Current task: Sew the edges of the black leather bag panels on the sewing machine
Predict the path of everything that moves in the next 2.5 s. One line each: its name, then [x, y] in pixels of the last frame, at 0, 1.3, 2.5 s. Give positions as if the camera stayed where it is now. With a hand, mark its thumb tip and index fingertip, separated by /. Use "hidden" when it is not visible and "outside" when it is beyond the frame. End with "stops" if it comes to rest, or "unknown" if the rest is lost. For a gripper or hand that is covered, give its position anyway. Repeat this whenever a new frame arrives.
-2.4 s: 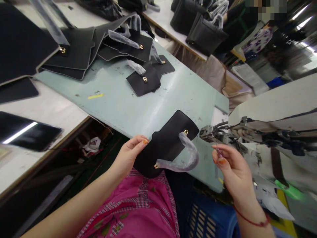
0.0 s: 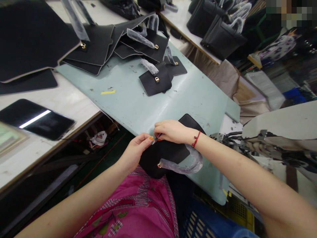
black leather flap panel with wrapped handle: [172, 149] [185, 162] [177, 159]
pink thread snips: [156, 139] [218, 212] hidden
left hand: [153, 138]/[153, 141] [166, 191]/[184, 189] [158, 171]/[160, 171]
right hand: [159, 138]/[158, 138] [207, 195]/[202, 182] [181, 193]/[179, 186]

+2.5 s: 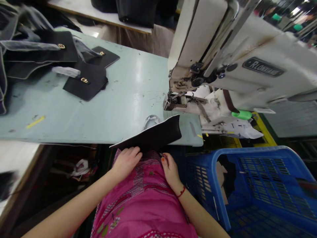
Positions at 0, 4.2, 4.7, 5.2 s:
black leather flap panel with wrapped handle: [149, 137] [154, 89] stops
black leather flap panel with wrapped handle: hidden [22, 86] [22, 86] [67, 98]
left hand: [136, 156]/[140, 155] [61, 114]/[68, 110] outside outside

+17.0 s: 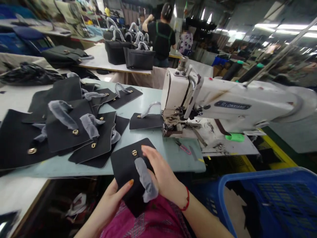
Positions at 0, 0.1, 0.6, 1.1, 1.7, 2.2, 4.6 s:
black leather body panel with wrapped handle: [135, 175] [137, 170] [146, 173] [128, 159] [126, 162] [141, 163] [146, 218]
right hand: [146, 167]/[143, 150] [160, 160]/[165, 144] [159, 161]/[153, 160] [156, 170]/[148, 174] [151, 179]/[147, 181] [167, 175]/[159, 169] [161, 191]/[161, 192]

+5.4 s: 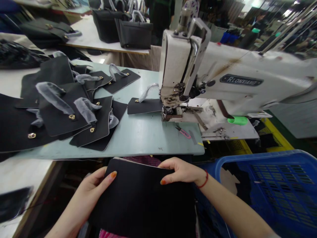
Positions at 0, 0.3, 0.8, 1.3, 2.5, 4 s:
black leather body panel with wrapped handle: [144, 198] [143, 189] [148, 189] [142, 184] [138, 173] [142, 172]
left hand: [117, 175]/[117, 169] [116, 168]/[115, 163] [118, 172]/[120, 164] [126, 172]/[131, 165] [133, 167]/[136, 173] [137, 160]/[139, 167]
right hand: [162, 185]/[154, 177] [164, 182]/[158, 180] [159, 167]/[156, 174] [144, 167]/[141, 171] [133, 163]/[128, 162] [136, 154]/[138, 162]

